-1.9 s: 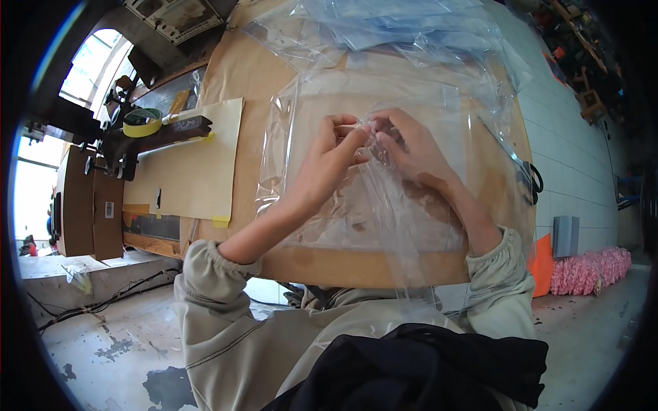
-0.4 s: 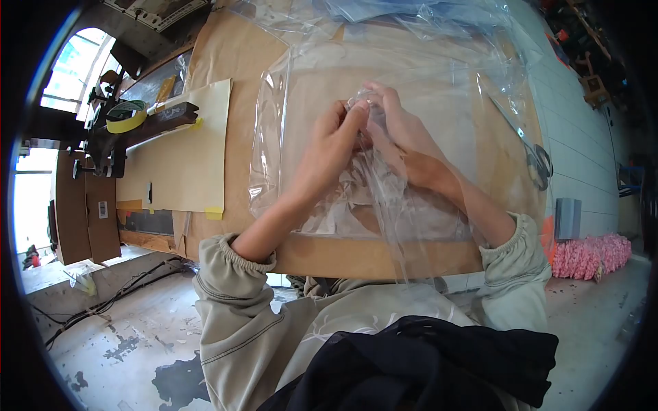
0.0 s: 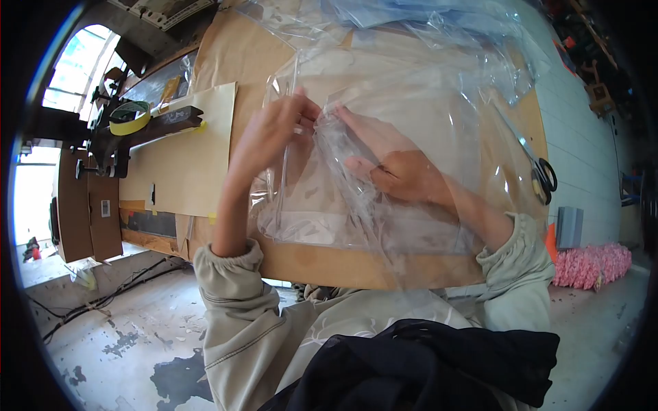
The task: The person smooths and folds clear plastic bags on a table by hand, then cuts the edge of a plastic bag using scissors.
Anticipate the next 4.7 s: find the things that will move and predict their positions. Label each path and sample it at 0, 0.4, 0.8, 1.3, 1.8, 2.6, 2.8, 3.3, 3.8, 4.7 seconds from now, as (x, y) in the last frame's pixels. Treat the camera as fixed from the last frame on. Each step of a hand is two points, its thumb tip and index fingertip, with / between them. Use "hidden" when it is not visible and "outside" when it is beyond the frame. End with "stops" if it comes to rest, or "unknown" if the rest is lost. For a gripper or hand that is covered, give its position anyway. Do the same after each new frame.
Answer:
left hand: (305, 106)/(313, 110) (325, 111)/(341, 96) (320, 105)/(325, 98) (337, 134)/(323, 146) (319, 81)/(315, 98) (320, 103)/(320, 108) (318, 105)/(315, 109) (320, 114)/(311, 109) (376, 285)/(402, 271) (373, 278)/(400, 264)
right hand: (351, 162)/(344, 107) (349, 177)/(347, 120) (353, 192)/(341, 138) (362, 198)/(349, 148) (363, 219)/(351, 170) (352, 167)/(343, 108) (341, 168)/(333, 121) (347, 167)/(343, 130) (346, 169)/(335, 134) (420, 83)/(431, 58)

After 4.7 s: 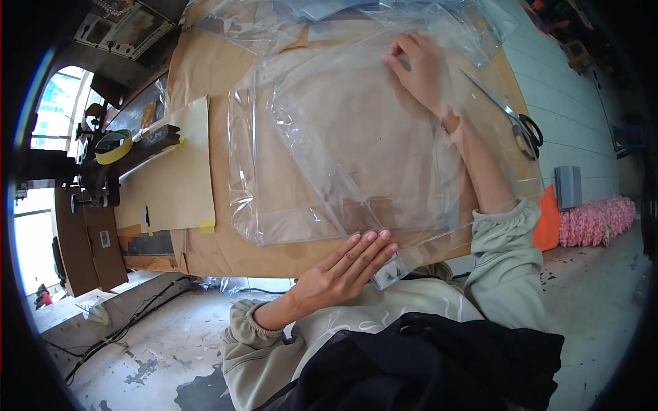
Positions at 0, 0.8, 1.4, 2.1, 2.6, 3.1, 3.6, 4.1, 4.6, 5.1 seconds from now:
clear plastic bag: (391, 144) (416, 165) (425, 166) (418, 170) (414, 183) (420, 177) (414, 161) (413, 154) (414, 157) (401, 154)
left hand: (366, 261)/(391, 243) (427, 208)/(447, 159) (477, 46)/(467, 52) (461, 53)/(446, 51) (416, 41)/(427, 45) (401, 35)/(415, 35) (393, 25)/(415, 28) (390, 23)/(408, 24) (384, 25)/(410, 27) (436, 10)/(410, 8)
right hand: (380, 62)/(387, 35) (394, 136)/(405, 89) (411, 113)/(445, 68) (369, 93)/(391, 46) (368, 120)/(375, 74) (553, 122)/(534, 117) (445, 44)/(438, 49) (444, 46)/(440, 31) (444, 48)/(440, 30) (434, 49)/(437, 38)

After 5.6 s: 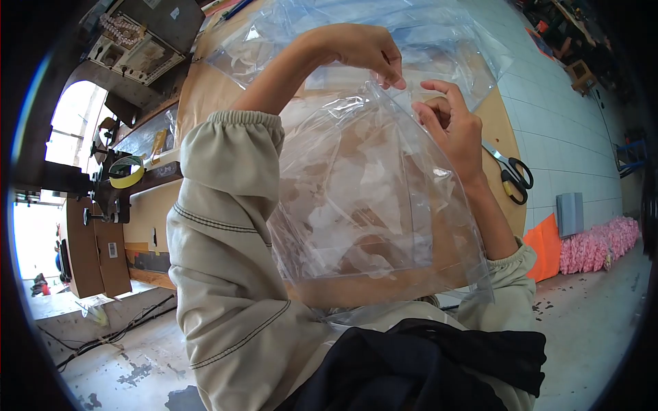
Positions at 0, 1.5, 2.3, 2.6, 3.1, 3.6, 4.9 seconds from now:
clear plastic bag: (378, 206) (377, 211) (375, 208) (372, 211) (369, 225) (367, 213) (369, 208)
left hand: (404, 91)/(388, 87) (418, 79)/(397, 93) (382, 64)/(385, 67) (388, 88)/(384, 74) (375, 184)/(381, 140) (372, 183)/(381, 140) (361, 110)/(349, 113)
right hand: (416, 104)/(422, 90) (465, 218)/(461, 224) (477, 225)/(478, 234) (467, 232)/(478, 233) (396, 175)/(403, 123) (407, 113)/(410, 105) (387, 102)/(401, 102)

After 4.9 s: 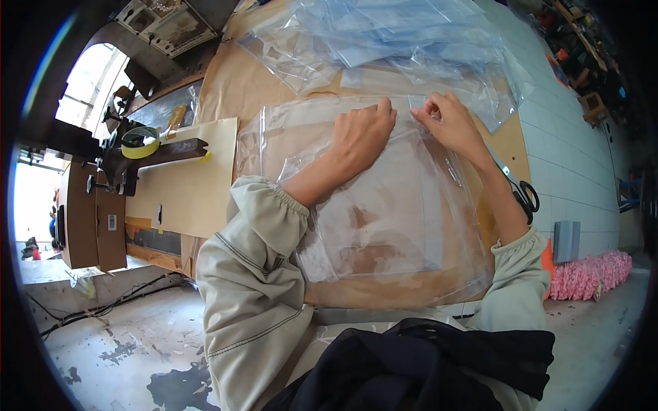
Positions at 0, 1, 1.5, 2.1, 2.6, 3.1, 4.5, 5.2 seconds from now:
clear plastic bag: (389, 211) (368, 209) (368, 220) (367, 216) (367, 211) (365, 201) (372, 197) (368, 203)
stack of flat clear plastic bags: (344, 185) (344, 185) (344, 185) (344, 185) (346, 188) (363, 197) (369, 197) (368, 203)
left hand: (395, 115)/(382, 116) (321, 131)/(300, 133) (337, 205)/(331, 156) (322, 203)/(316, 152) (292, 254)/(255, 210) (239, 215)/(240, 175) (353, 160)/(363, 119) (286, 132)/(276, 127)
right hand: (419, 112)/(431, 114) (419, 101)/(423, 95) (374, 167)/(369, 123) (376, 164)/(369, 124) (449, 190)/(451, 172) (423, 108)/(418, 110) (410, 169)/(426, 122) (410, 160)/(417, 117)

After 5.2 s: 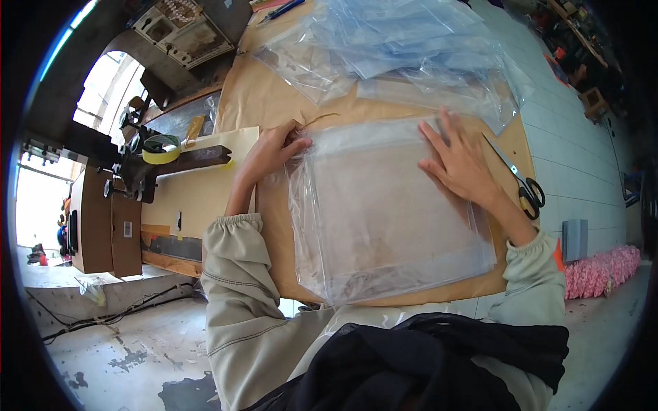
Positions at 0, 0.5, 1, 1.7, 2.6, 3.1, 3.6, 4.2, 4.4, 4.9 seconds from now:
clear plastic bag: hidden hidden hidden hidden (365, 50) (383, 202) (381, 198) (388, 168) (386, 167) (386, 162)
left hand: (308, 140)/(297, 136) (309, 139)/(309, 124) (323, 135)/(323, 107) unknown
right hand: (424, 164)/(429, 123) (474, 243)/(483, 220) (474, 244)/(477, 222) (430, 108)/(429, 92) (401, 78)/(382, 65) (421, 198)/(408, 166) (437, 131)/(449, 99) (468, 107)/(453, 100) stops

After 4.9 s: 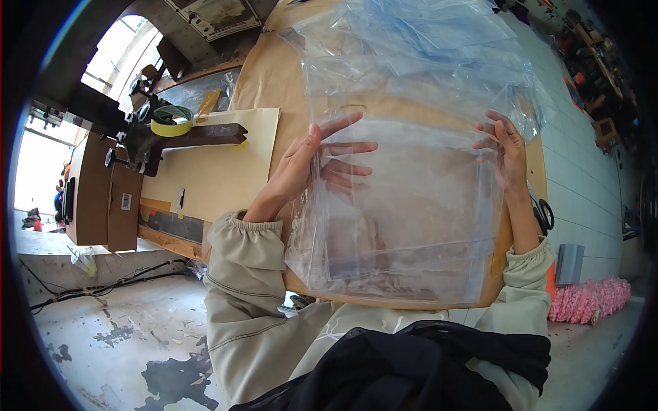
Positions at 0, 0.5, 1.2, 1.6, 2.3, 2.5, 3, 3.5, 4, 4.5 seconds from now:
clear plastic bag: (411, 164) (412, 164) (417, 159) (436, 122) (370, 232) (374, 208) (385, 185) (387, 188) (381, 187) (390, 189)
black and yellow scissors: (535, 200) (535, 200) (535, 200) (535, 200) (535, 200) (535, 200) (535, 200) (530, 202) (536, 255) (504, 272)
left hand: (313, 117)/(354, 117) (314, 124)/(349, 109) (324, 163)/(354, 114) (311, 170)/(316, 125) (368, 353)/(397, 325) (387, 273)/(414, 249) (450, 240)/(470, 218) (450, 232)/(474, 212) (442, 255)/(450, 234) (442, 245)/(446, 238)
right hand: (500, 122)/(483, 113) (494, 121)/(480, 115) (493, 122)/(480, 118) (522, 42)/(502, 39) (459, 225)/(460, 189) (476, 246)/(486, 227) (472, 243)/(473, 242) (537, 229)/(538, 204) (525, 293)/(521, 248) (500, 307)/(495, 291)

